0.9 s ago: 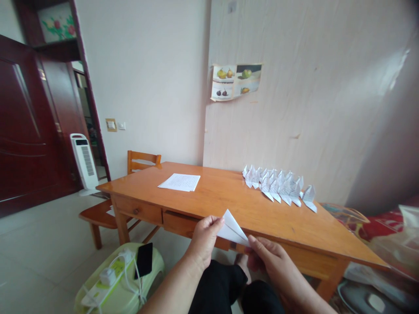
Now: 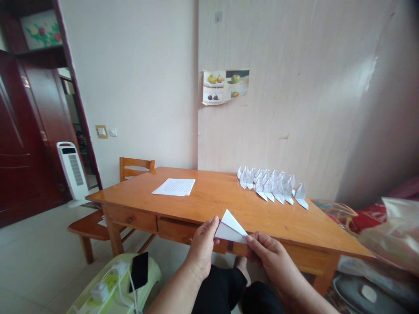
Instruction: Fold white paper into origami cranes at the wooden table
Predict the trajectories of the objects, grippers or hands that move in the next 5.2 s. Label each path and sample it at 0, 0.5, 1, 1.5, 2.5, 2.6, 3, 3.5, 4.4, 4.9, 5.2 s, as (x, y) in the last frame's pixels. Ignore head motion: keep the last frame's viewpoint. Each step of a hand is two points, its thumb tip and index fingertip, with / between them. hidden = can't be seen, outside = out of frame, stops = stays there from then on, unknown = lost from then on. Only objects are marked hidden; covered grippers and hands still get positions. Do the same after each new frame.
partly folded white origami paper: (230, 229) (232, 225) (231, 227) (237, 218) (233, 203) stops
left hand: (217, 218)/(221, 225) (213, 214)/(235, 230) (224, 224)/(223, 226) (234, 210)/(231, 212) (230, 196)/(229, 197) (230, 197)/(229, 198) (228, 197)/(230, 198) (226, 194)/(231, 195) (231, 192)/(230, 198) stops
right hand: (247, 235)/(249, 253) (250, 235)/(250, 253) (248, 240)/(251, 260) (249, 226)/(248, 227) (252, 201)/(252, 206) (250, 198)/(250, 203) (239, 191)/(234, 187) (239, 195)/(235, 191) (243, 199)/(238, 198) (246, 202)/(238, 199) (246, 202)/(238, 201)

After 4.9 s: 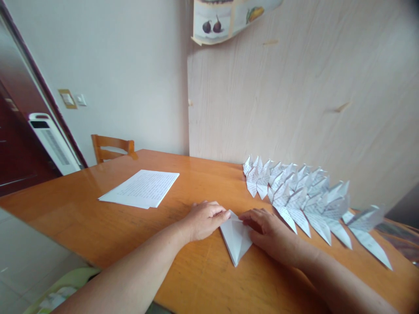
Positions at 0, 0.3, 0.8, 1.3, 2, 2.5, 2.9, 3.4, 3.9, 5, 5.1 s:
partly folded white origami paper: (236, 235) (235, 235) (235, 235) (233, 235) (234, 236) (234, 234) (232, 224) (231, 230) stops
left hand: (232, 213)/(224, 225) (231, 211)/(222, 223) (219, 221)/(222, 220) (210, 227)/(224, 223) (220, 230)/(225, 229) (222, 232)/(225, 236) (220, 226)/(219, 227) (218, 222)/(218, 223) (224, 224)/(220, 219) (220, 217)/(225, 217) (221, 216)/(224, 216)
right hand: (255, 233)/(240, 224) (254, 232)/(240, 229) (253, 232)/(241, 232) (255, 234)/(242, 234) (251, 244)/(244, 243) (248, 237)/(243, 238) (248, 227)/(244, 234) (244, 230)/(242, 232) (245, 224)/(246, 228) (244, 220)/(246, 224) (243, 220)/(248, 224)

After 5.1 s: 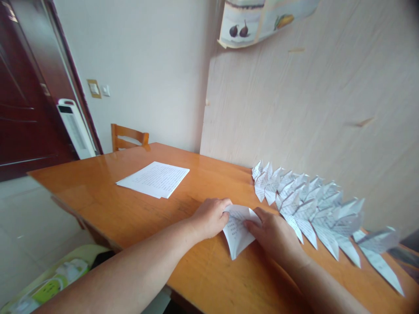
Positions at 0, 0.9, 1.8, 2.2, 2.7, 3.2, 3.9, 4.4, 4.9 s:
left hand: (227, 215)/(231, 215) (229, 210)/(233, 208) (233, 214)/(235, 213) (234, 216)/(235, 215) (233, 217)/(235, 217) (232, 217)/(235, 218) (231, 216)/(234, 218) (230, 217)/(232, 211) (239, 219)/(236, 217)
right hand: (250, 221)/(254, 226) (251, 219)/(257, 227) (251, 218)/(252, 221) (250, 219)/(253, 224) (268, 209)/(263, 217) (259, 226)/(256, 231) (256, 229)/(252, 232) (250, 226)/(252, 231) (252, 227)/(255, 229)

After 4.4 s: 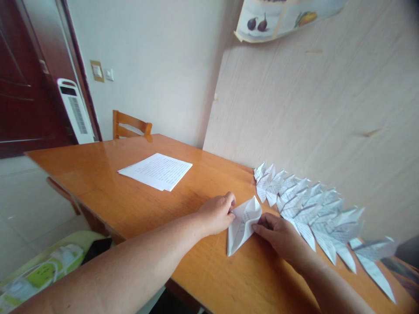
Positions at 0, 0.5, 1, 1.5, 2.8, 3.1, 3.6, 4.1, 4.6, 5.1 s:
partly folded white origami paper: (243, 224) (241, 224) (240, 224) (243, 226) (244, 233) (243, 234) (257, 245) (273, 219) (274, 214) (274, 218)
left hand: (232, 215)/(235, 209) (241, 217)/(238, 215) (243, 234)/(239, 214) (242, 238)/(243, 220) (231, 216)/(224, 208) (229, 218)/(223, 210) (243, 211)/(236, 202) (264, 179)/(260, 189) (273, 204)/(264, 209) (273, 208)/(263, 215)
right hand: (253, 225)/(253, 230) (253, 227)/(256, 229) (253, 220)/(257, 225) (264, 215)/(264, 210) (257, 233)/(264, 245) (257, 235)/(259, 238) (258, 237)/(248, 222) (279, 209)/(274, 221) (280, 205)/(272, 216) (274, 208)/(264, 216)

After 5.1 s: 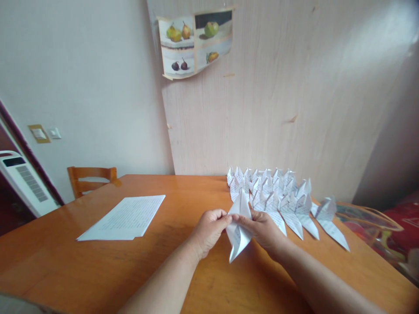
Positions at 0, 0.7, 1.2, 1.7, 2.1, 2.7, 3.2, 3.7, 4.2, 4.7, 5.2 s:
partly folded white origami paper: (240, 224) (245, 214) (245, 215) (244, 214) (248, 211) (253, 209) (256, 209) (256, 209) (256, 210) (255, 207) (243, 226)
left hand: (235, 215)/(232, 224) (236, 226)/(234, 221) (233, 228)/(235, 226) (231, 230)/(234, 232) (233, 227)/(235, 230) (237, 219)/(240, 226) (243, 226)/(242, 231) (244, 228)/(241, 235) (234, 212)/(244, 231) (238, 218)/(239, 216) (233, 215)/(234, 215)
right hand: (235, 216)/(234, 225) (249, 208)/(252, 217) (249, 208)/(250, 217) (250, 208)/(254, 220) (252, 205)/(256, 215) (254, 201)/(254, 207) (257, 198)/(257, 200) (256, 199)/(256, 200) (253, 202)/(253, 203) (255, 200)/(254, 202) (239, 215)/(238, 218)

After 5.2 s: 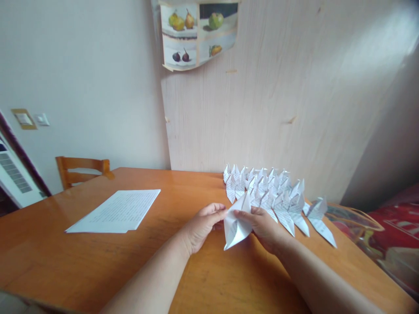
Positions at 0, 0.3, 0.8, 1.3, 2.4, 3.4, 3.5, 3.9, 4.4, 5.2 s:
partly folded white origami paper: (238, 222) (236, 226) (229, 235) (231, 242) (232, 242) (231, 245) (231, 245) (230, 250) (232, 255) (224, 246)
left hand: (229, 210)/(230, 211) (230, 227)/(230, 219) (227, 234)/(225, 223) (220, 240)/(227, 236) (225, 240)/(224, 230) (221, 238)/(231, 240) (220, 238)/(230, 237) (221, 240)/(232, 228) (228, 242)/(234, 217) (220, 259)/(215, 238)
right hand: (235, 211)/(233, 214) (228, 219)/(229, 221) (225, 232)/(229, 219) (231, 232)/(229, 220) (240, 217)/(244, 227) (237, 230)/(234, 233) (235, 228)/(232, 230) (238, 240)/(235, 240) (232, 234)/(228, 231) (229, 240)/(217, 230)

